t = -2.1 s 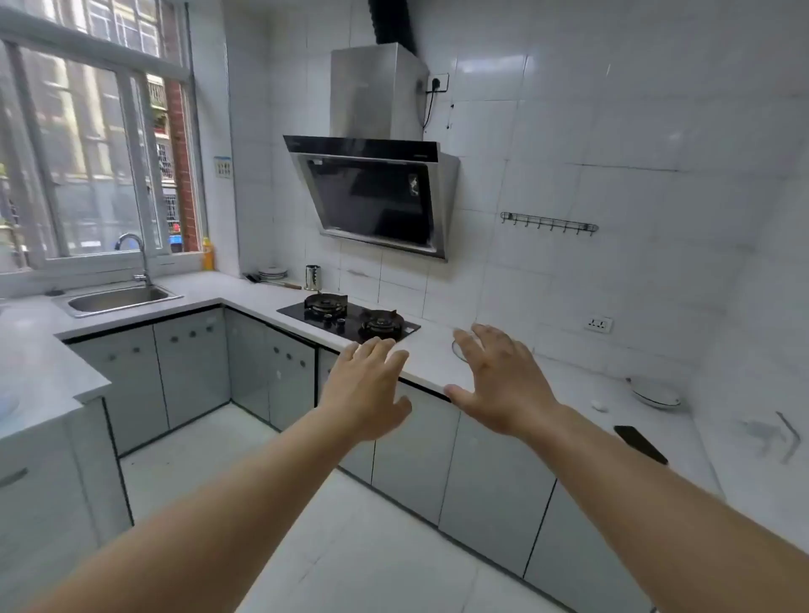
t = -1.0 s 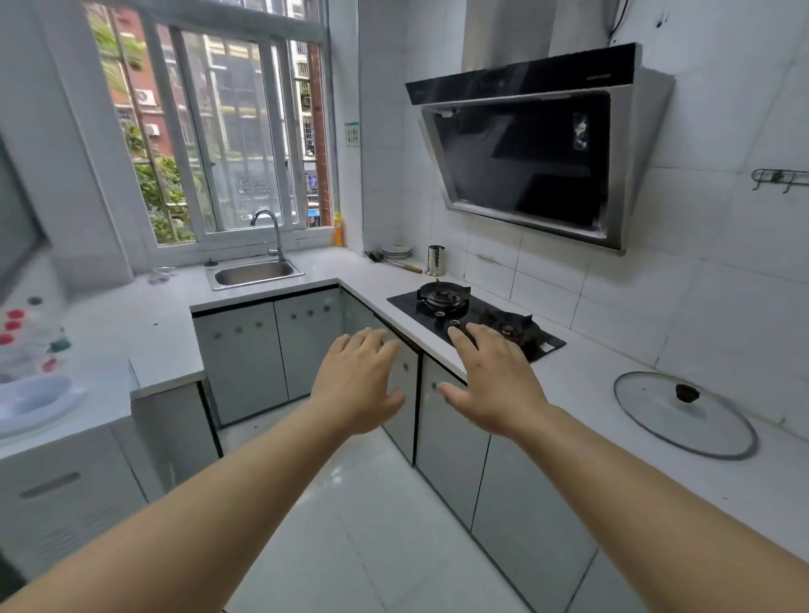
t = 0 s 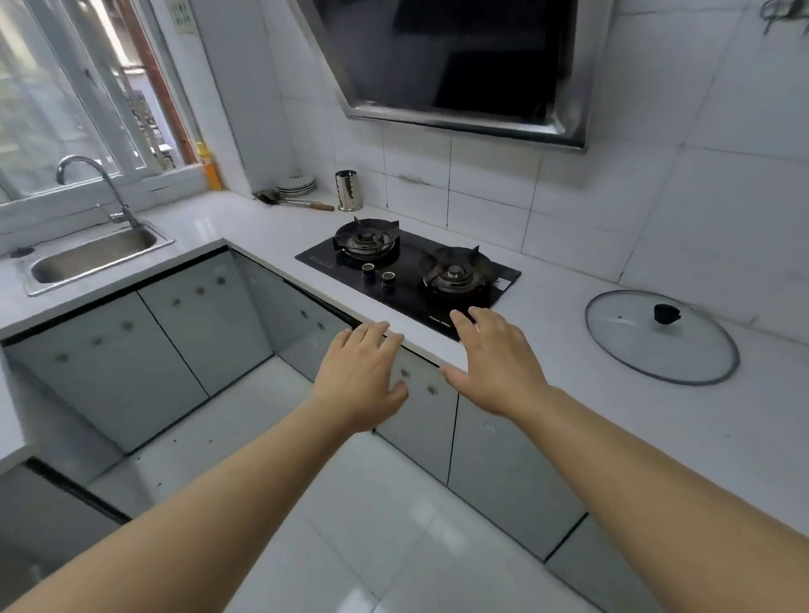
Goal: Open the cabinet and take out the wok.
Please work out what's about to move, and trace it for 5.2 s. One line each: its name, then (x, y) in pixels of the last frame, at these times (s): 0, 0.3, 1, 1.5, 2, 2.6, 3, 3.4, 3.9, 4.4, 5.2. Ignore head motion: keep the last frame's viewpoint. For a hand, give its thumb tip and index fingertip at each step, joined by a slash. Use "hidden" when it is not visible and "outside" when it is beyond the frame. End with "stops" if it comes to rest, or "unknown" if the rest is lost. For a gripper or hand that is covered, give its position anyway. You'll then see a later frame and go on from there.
grey cabinet door with black trim (right-hinged): (604, 573) (604, 573) (604, 573) (604, 573) (604, 573) (604, 573) (604, 573) (709, 590) (716, 611) outside outside
left hand: (407, 378)/(401, 330) (456, 367)/(455, 323) (535, 449)/(542, 407) (613, 505)/(601, 463) (610, 513)/(602, 485) (562, 463)/(586, 483) (572, 457)/(593, 479) (560, 476)/(581, 500) (575, 493)/(595, 519) (626, 561)/(644, 594) outside
right hand: (443, 362)/(457, 307) (484, 355)/(500, 306) (581, 459)/(600, 415) (678, 548)/(684, 527) (646, 526)/(655, 508) (667, 512)/(646, 512) (703, 529)/(666, 513) (721, 532)/(680, 510) (697, 545)/(677, 541) outside outside

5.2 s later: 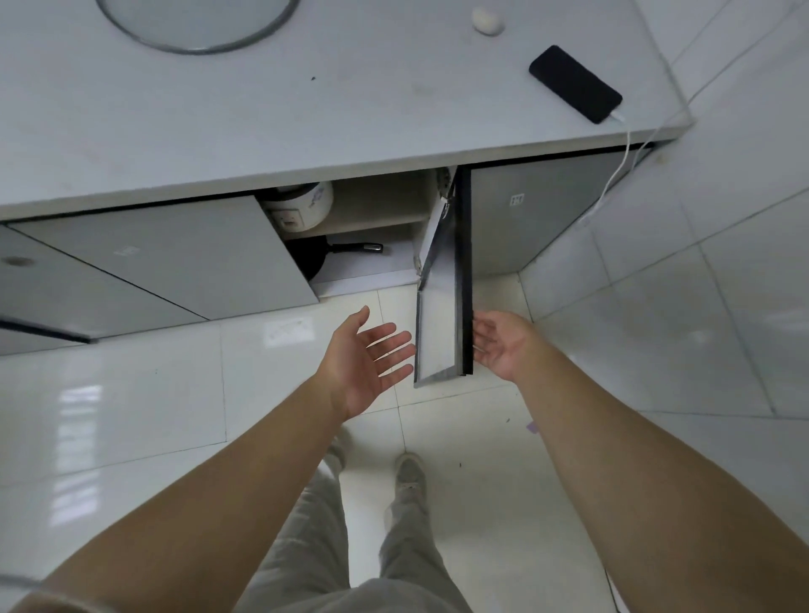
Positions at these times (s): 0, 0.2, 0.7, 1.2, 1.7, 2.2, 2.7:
grey cabinet door with black trim (right-hinged): (445, 281) (453, 282) (471, 290) (469, 283) (483, 283) stops
left hand: (372, 312)/(399, 330) (391, 312)/(415, 330) (400, 306)/(421, 326) (366, 288)/(391, 305) (296, 273)/(306, 280) (292, 257)/(284, 245) (281, 267)/(266, 244)
right hand: (473, 321)/(466, 322) (491, 318)/(483, 321) (508, 318)/(512, 309) (462, 286)/(472, 268) (334, 268)/(342, 254) (305, 254)/(308, 233) (271, 240)/(278, 243)

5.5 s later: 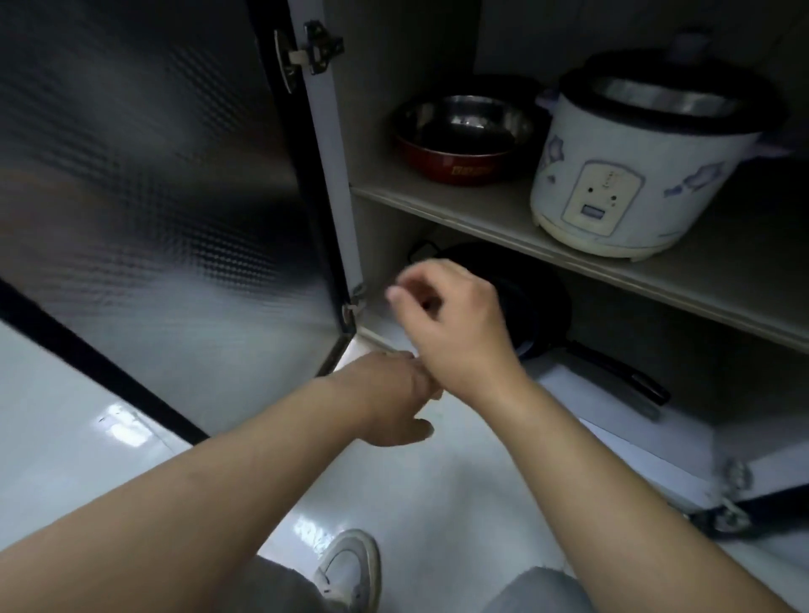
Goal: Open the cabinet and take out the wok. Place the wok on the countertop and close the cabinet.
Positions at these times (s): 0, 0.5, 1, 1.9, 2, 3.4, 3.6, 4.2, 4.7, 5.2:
black wok with long handle: (506, 301) (506, 301) (491, 305) (496, 304) (496, 306) (453, 255) (457, 135) hidden hidden hidden
grey cabinet door with black trim (left-hinged): (158, 227) (158, 227) (158, 227) (158, 227) (158, 227) (158, 227) (158, 227) (158, 227) (158, 227) (132, 114)
left hand: (424, 424)/(430, 388) (463, 463)/(479, 424) (433, 458)/(439, 428) (458, 432)/(471, 397) (458, 422)/(469, 390) (406, 406)/(422, 373) (374, 415)/(400, 364) unknown
right hand: (395, 292)/(400, 293) (600, 411)/(618, 388) (603, 390)/(609, 358) (500, 413)/(507, 415) (498, 407)/(508, 412) (525, 515)/(547, 529) outside unknown

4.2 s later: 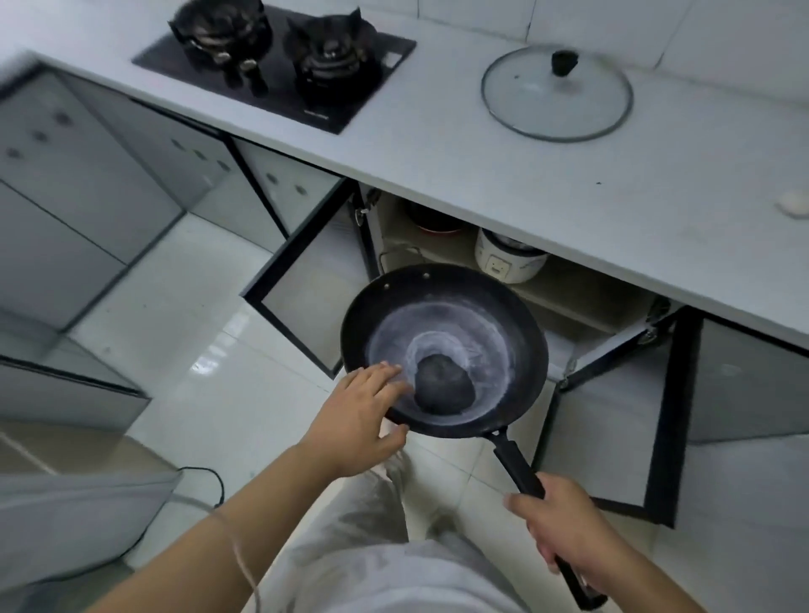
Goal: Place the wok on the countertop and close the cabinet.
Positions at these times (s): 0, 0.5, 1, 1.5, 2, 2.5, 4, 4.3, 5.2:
black wok with long handle: (444, 351) (412, 340) (353, 283) (374, 280) (461, 330) (490, 342) (460, 305) (445, 297) (418, 179)
grey cabinet door with black trim (left-hinged): (316, 284) (316, 284) (303, 256) (323, 262) (350, 269) (366, 274) (345, 264) (333, 263) (305, 250)
left hand: (407, 424)/(410, 384) (301, 313)/(280, 271) (280, 298)/(261, 263) (305, 322)/(306, 277) (334, 331)/(338, 283) (366, 331)/(365, 285) (328, 324)/(341, 285) (307, 326)/(311, 282) (282, 306)/(270, 271)
right hand: (513, 507)/(526, 515) (478, 543)/(490, 549) (397, 478)/(415, 496) (401, 481)/(416, 498) (454, 527)/(466, 550) (493, 550)/(508, 572) (464, 508)/(479, 525) (457, 487)/(474, 506) (445, 348)/(452, 358)

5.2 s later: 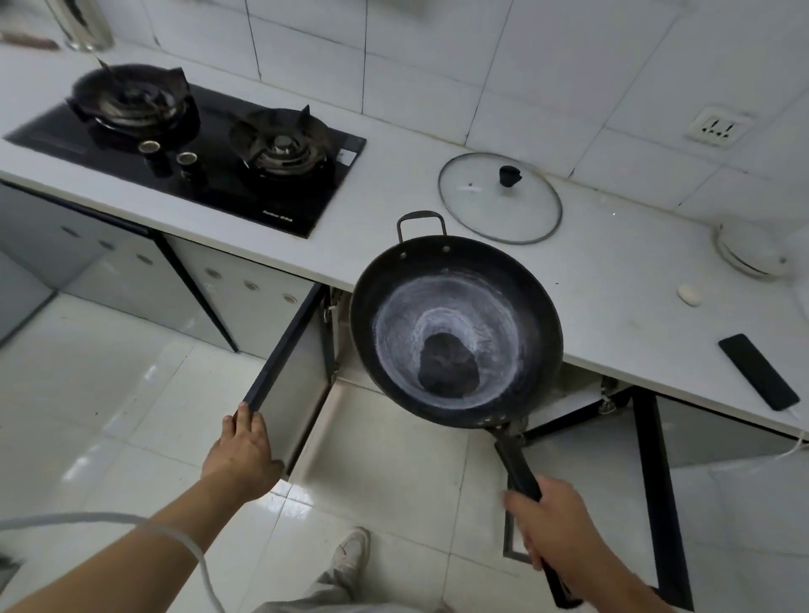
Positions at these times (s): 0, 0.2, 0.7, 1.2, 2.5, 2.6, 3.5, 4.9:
black wok with long handle: (456, 331) (439, 279) (420, 218) (420, 219) (417, 225) stops
grey cabinet door with black trim (right-hinged): (600, 487) (600, 487) (600, 487) (600, 487) (600, 487) (600, 487) (600, 487) (618, 478)
grey cabinet door with black trim (left-hinged): (295, 379) (291, 379) (291, 377) (295, 374) (301, 376) (305, 378) (390, 368) (397, 344)
left hand: (281, 457)/(256, 412) (278, 455)/(254, 412) (285, 452)/(257, 412) (283, 455)/(259, 409) (299, 461)/(277, 432) (310, 466)/(288, 438) (445, 447)/(439, 387) (491, 441)/(488, 393)
right hand: (508, 504)/(522, 517) (479, 427)/(488, 437) (457, 331)/(463, 335) (452, 321)/(459, 326) (537, 343)/(526, 365) (553, 373)/(541, 394) (570, 507)/(568, 494) (665, 506)/(685, 489)

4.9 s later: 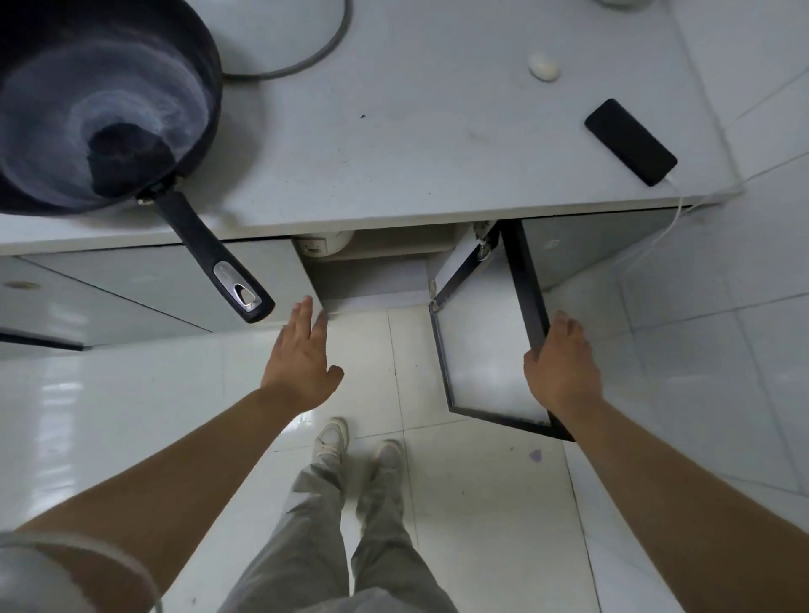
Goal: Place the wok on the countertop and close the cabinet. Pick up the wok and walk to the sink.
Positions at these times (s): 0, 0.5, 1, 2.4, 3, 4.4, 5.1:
black wok with long handle: (95, 107) (95, 107) (95, 107) (95, 107) (95, 107) (85, 94) (80, 93)
grey cabinet door with black trim (right-hinged): (496, 335) (456, 331) (418, 280) (407, 268) stops
left hand: (338, 362)/(318, 305) (343, 403)/(330, 350) (294, 401)/(274, 352) (257, 390)/(225, 330) (160, 382)/(107, 299) (144, 312)/(122, 240) (60, 322)/(21, 251)
right hand: (539, 353)/(560, 323) (464, 368)/(480, 339) (366, 312)/(385, 259) (337, 314)/(349, 289) (223, 267)/(254, 264) (168, 270)/(178, 274) (149, 272)/(155, 280)

